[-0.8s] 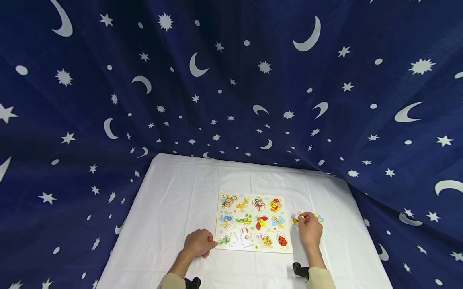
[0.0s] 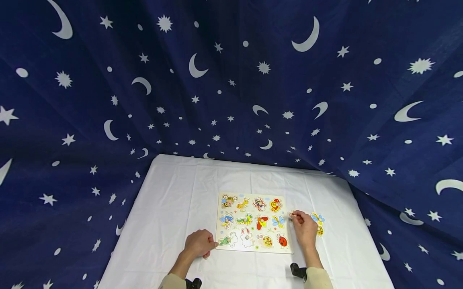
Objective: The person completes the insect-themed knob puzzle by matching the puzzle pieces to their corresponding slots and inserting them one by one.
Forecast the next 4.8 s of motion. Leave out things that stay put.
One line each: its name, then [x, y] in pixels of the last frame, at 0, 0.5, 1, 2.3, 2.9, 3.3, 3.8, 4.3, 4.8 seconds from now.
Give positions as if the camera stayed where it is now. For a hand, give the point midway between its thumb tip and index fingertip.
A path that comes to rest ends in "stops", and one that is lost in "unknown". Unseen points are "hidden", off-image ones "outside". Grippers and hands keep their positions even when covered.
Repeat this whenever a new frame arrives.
red ladybug puzzle piece: [293, 216] [289, 216] [287, 216] [282, 239] stops
right hand: [300, 217] [296, 218] [293, 218] [289, 238] stops

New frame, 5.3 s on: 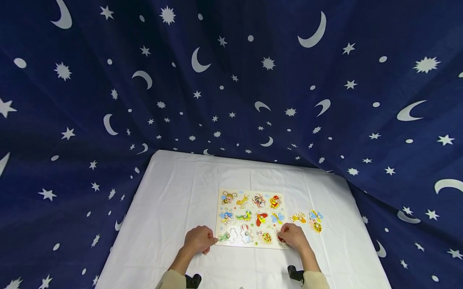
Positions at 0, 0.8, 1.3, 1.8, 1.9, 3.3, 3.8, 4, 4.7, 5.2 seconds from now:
yellow snail puzzle piece: [316, 226] [316, 226] [315, 226] [313, 225] [313, 225] [308, 220] [302, 221] [296, 222] [282, 225] [268, 234]
right hand: [287, 237] [295, 229] [310, 226] [318, 228] [321, 229] [319, 225] [310, 224] [304, 226] [290, 228] [276, 238]

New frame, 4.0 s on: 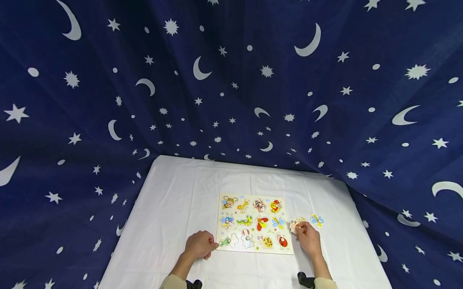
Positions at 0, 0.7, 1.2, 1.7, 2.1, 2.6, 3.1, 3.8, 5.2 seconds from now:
yellow snail puzzle piece: [297, 226] [283, 229] [269, 238] stops
right hand: [304, 230] [290, 232] [277, 242] [272, 244] [271, 244] [270, 245] [282, 234] [309, 226] [301, 225]

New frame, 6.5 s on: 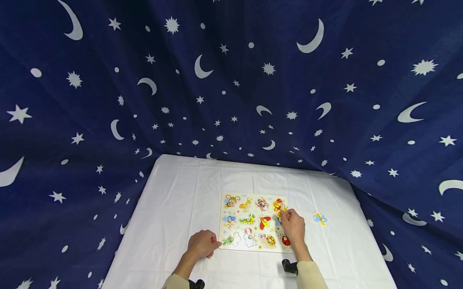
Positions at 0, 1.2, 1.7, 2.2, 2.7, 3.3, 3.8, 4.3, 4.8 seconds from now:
orange ant puzzle piece: [283, 212] [261, 206] [257, 207] [248, 206] [246, 206] stops
right hand: [290, 216] [269, 208] [263, 209] [255, 208] [253, 208] [251, 208] stops

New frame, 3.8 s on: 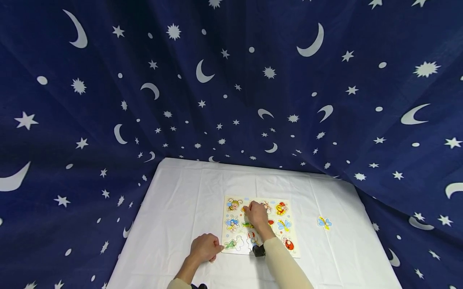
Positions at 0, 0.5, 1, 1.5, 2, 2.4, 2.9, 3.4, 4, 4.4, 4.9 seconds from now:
right hand: [252, 212] [251, 211] [251, 211] [254, 212] [262, 211] [270, 209] [276, 210] [283, 211] [298, 213] [306, 215] [316, 218]

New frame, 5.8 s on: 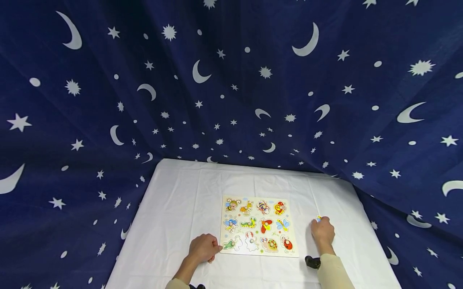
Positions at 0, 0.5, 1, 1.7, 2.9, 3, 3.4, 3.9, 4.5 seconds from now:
blue dragonfly puzzle piece: [319, 219] [320, 219] [319, 219] [321, 221] [318, 222] [317, 222] [307, 219] [296, 218] [282, 222]
right hand: [328, 225] [329, 223] [327, 224] [335, 227] [333, 227] [332, 227] [322, 222] [308, 220] [293, 223]

